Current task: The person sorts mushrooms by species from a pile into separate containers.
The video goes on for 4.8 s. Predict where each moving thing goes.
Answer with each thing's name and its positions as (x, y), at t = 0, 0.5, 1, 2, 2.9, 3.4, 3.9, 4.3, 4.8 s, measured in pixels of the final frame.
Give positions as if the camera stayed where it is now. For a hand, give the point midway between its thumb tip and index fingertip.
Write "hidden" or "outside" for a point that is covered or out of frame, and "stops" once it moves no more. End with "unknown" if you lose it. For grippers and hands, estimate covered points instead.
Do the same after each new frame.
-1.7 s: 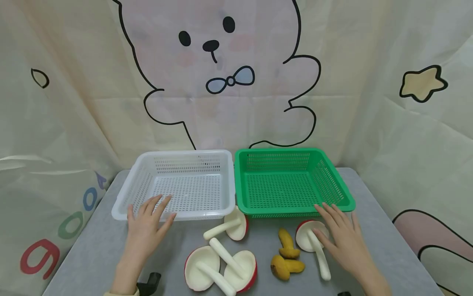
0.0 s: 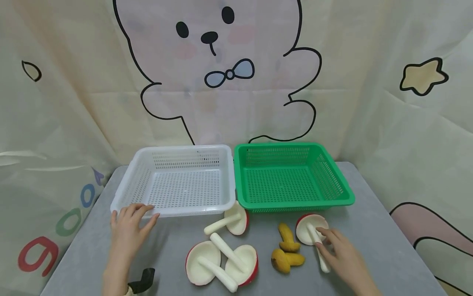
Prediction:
red-capped white-stemmed mushroom: (314, 236) (313, 236) (312, 236) (306, 225) (281, 206) (262, 194) (248, 184) (236, 178) (221, 178)
right hand: (320, 238) (316, 240) (315, 240) (312, 231) (286, 216) (267, 201) (253, 189) (241, 184) (226, 183)

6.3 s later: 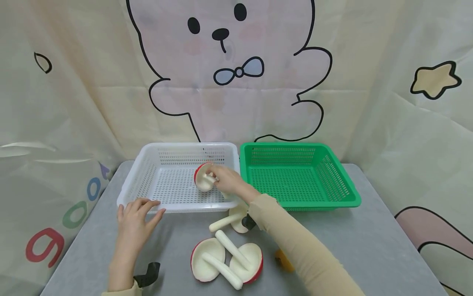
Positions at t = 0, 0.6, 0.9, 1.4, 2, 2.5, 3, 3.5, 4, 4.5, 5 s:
right hand: (212, 179) (209, 180) (206, 181) (213, 185) (217, 195) (222, 207) (225, 218) (228, 231) (227, 232) (225, 227) (225, 228)

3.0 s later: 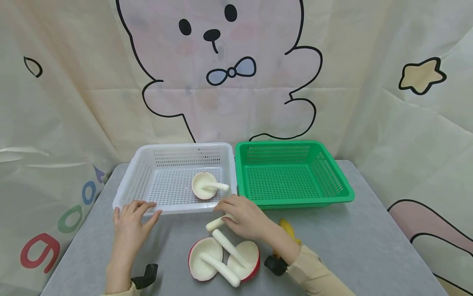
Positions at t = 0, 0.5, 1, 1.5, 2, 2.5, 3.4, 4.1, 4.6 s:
red-capped white-stemmed mushroom: (230, 219) (230, 219) (233, 216) (232, 215) (233, 217) (234, 218) (240, 221) (243, 223) (244, 221)
right hand: (221, 217) (225, 230) (224, 231) (222, 226) (222, 227) (222, 230) (230, 232) (234, 235) (236, 234)

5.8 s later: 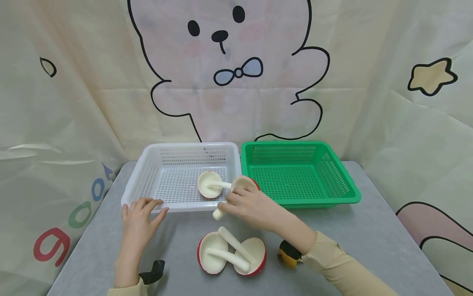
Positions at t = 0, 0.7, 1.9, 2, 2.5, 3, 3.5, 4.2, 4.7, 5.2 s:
red-capped white-stemmed mushroom: (240, 194) (229, 179) (211, 163) (211, 163) (212, 162) (211, 164) (216, 164) stops
right hand: (232, 207) (222, 192) (204, 174) (203, 174) (207, 169) (207, 167) (210, 168) (217, 178) (219, 188) (224, 202)

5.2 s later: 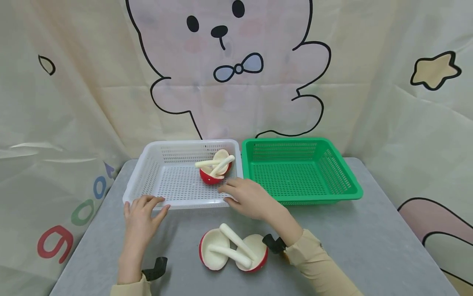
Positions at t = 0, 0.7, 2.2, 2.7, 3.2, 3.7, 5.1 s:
red-capped white-stemmed mushroom: (247, 250) (247, 250) (247, 250) (251, 245) (255, 239) (256, 232) (218, 182)
right hand: (225, 198) (234, 223) (234, 240) (240, 234) (244, 227) (246, 218) (205, 177)

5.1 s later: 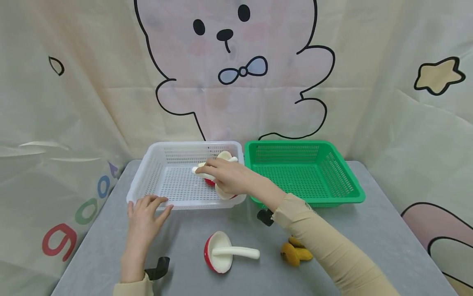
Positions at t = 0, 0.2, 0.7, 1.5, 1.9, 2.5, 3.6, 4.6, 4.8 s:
red-capped white-stemmed mushroom: (222, 183) (221, 180) (219, 186) (218, 192) stops
right hand: (209, 177) (206, 176) (204, 181) (208, 185) (212, 189) (217, 198) (228, 231) (235, 254) (236, 256)

